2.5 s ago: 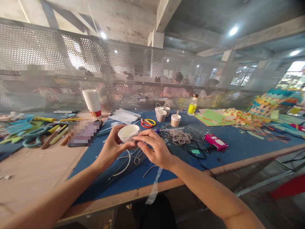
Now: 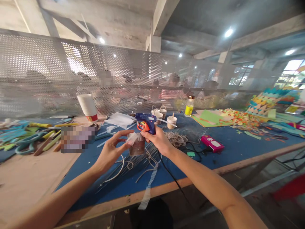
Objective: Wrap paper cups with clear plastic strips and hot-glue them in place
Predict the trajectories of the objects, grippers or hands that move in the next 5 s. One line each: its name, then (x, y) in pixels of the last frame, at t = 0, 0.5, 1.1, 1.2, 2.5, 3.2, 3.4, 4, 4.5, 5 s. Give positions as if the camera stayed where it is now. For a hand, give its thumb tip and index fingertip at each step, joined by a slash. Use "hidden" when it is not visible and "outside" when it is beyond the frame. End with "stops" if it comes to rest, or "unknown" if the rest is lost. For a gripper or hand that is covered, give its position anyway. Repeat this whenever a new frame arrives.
plastic-wrapped paper cup: (137, 144) (136, 148) (128, 137) (127, 136) (124, 134) stops
blue hot glue gun: (146, 120) (143, 122) (144, 122) (144, 121) (135, 139) (135, 139) (135, 139) (137, 138) (139, 136) (141, 134)
left hand: (133, 141)/(134, 133) (129, 139)/(129, 144) (119, 131)/(118, 141) (117, 131)/(117, 141) (115, 131)/(114, 133) stops
right hand: (142, 132)/(144, 130) (139, 135)/(141, 133) (145, 134)/(146, 133) (146, 132)/(147, 136) (135, 146)/(139, 142) (136, 145)/(140, 142) (136, 145)/(140, 142) (137, 143)/(142, 140) (138, 141)/(143, 139) (139, 139)/(145, 138)

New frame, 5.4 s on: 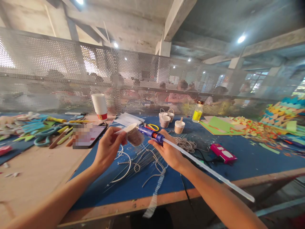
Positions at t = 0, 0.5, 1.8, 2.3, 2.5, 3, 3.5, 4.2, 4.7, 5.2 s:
plastic-wrapped paper cup: (133, 135) (134, 135) (135, 136) (136, 136) (136, 135) (129, 136) (134, 135) (137, 137) (139, 140) (140, 144)
blue hot glue gun: (152, 135) (153, 134) (162, 129) (159, 138) (155, 138) (155, 138) hidden hidden hidden hidden
left hand: (126, 132)/(124, 135) (126, 133)/(124, 135) (126, 132)/(124, 134) (126, 137)/(126, 134) (129, 137)/(127, 135) (129, 142)/(126, 135) (130, 139)/(127, 137) (133, 141)/(129, 139) (134, 141)/(129, 140) (135, 144)/(130, 140)
right hand: (150, 142)/(154, 139) (150, 141)/(153, 137) (158, 132)/(162, 136) (160, 136)/(165, 142) (155, 131)/(155, 132) (124, 138)/(127, 133) (143, 126)/(140, 124) (144, 128)/(145, 126) (147, 130)/(142, 132) (143, 132)/(143, 132)

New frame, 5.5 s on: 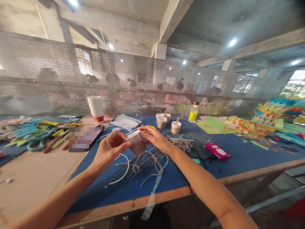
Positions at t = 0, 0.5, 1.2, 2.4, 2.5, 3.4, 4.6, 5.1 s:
plastic-wrapped paper cup: (136, 143) (133, 137) (129, 140) (127, 143) stops
blue hot glue gun: hidden hidden hidden hidden hidden (160, 141) (156, 126) (146, 142)
left hand: (132, 142)/(125, 140) (128, 137)/(125, 127) (131, 140)/(133, 132) (134, 144)/(132, 136) (133, 144)/(133, 136) (134, 143)/(131, 136) (135, 145)/(130, 135) (137, 147)/(132, 136)
right hand: (140, 133)/(138, 130) (139, 133)/(140, 126) (136, 137)/(139, 130) (133, 140)/(136, 134) (134, 139)/(136, 134) (164, 137)/(169, 141) (156, 135)/(154, 133) (147, 150)/(149, 147)

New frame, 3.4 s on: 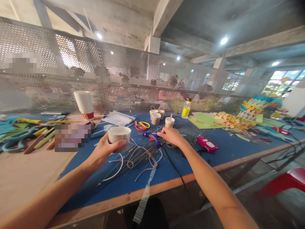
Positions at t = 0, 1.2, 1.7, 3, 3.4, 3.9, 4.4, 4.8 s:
plastic-wrapped paper cup: (120, 139) (120, 137) (120, 138) (123, 141) (123, 140) (124, 143) (125, 145) (126, 146)
blue hot glue gun: (153, 137) (149, 121) (140, 137) (147, 134) (148, 133) (146, 133) (147, 136) (148, 137)
left hand: (127, 140)/(124, 132) (129, 141)/(123, 132) (130, 143)/(125, 132) (131, 147)/(128, 134) (131, 147)/(127, 132) (129, 151)/(128, 132) (127, 152)/(129, 133) (128, 152)/(132, 134)
right hand: (158, 133)/(162, 136) (149, 131)/(148, 129) (141, 146)/(143, 143) (149, 142)/(149, 140) (149, 142)/(151, 139) (149, 140)/(152, 143) (149, 142)/(152, 145) (151, 145)/(153, 147)

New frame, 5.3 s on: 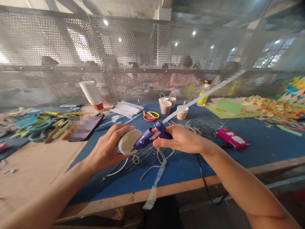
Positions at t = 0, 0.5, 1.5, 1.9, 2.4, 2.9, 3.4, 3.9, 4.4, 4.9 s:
plastic-wrapped paper cup: (128, 142) (128, 142) (129, 141) (129, 141) (126, 137) (122, 132) (125, 135) (125, 136) (125, 134) (128, 141)
blue hot glue gun: (152, 134) (154, 133) (157, 132) (153, 135) (151, 127) (146, 133) (145, 143) (153, 132) (147, 138) (150, 145)
left hand: (133, 148)/(134, 127) (133, 147)/(133, 127) (131, 146)/(133, 126) (133, 147)/(135, 128) (131, 145)/(129, 124) (131, 137)/(124, 120) (130, 145)/(128, 124) (133, 146)/(132, 128) (133, 145)/(130, 126) (135, 154)/(135, 134)
right hand: (154, 145)/(165, 146) (155, 145)/(165, 146) (157, 140)/(168, 142) (154, 144)/(165, 146) (151, 135)/(154, 142) (146, 145)/(150, 141) (146, 155)/(155, 150) (155, 143)/(160, 142) (149, 151)/(158, 147) (152, 158)/(159, 151)

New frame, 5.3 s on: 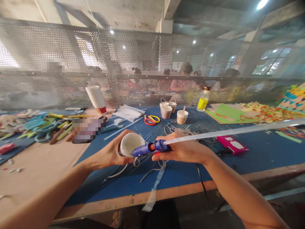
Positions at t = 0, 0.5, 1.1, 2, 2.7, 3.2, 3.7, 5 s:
blue hot glue gun: (152, 148) (154, 134) (150, 141) (153, 132) (149, 135) stops
left hand: (135, 158)/(137, 138) (133, 153)/(137, 135) (132, 152)/(138, 135) (122, 151)/(136, 140) (119, 147)/(134, 135) (120, 149)/(134, 131) (121, 149)/(136, 134) (117, 149)/(133, 133)
right hand: (155, 161)/(158, 155) (154, 145)/(153, 142) (151, 154)/(156, 152) (153, 144)/(155, 146) (148, 146)/(149, 148) (148, 145)/(150, 152) (148, 143)/(149, 152) (151, 143)/(155, 153)

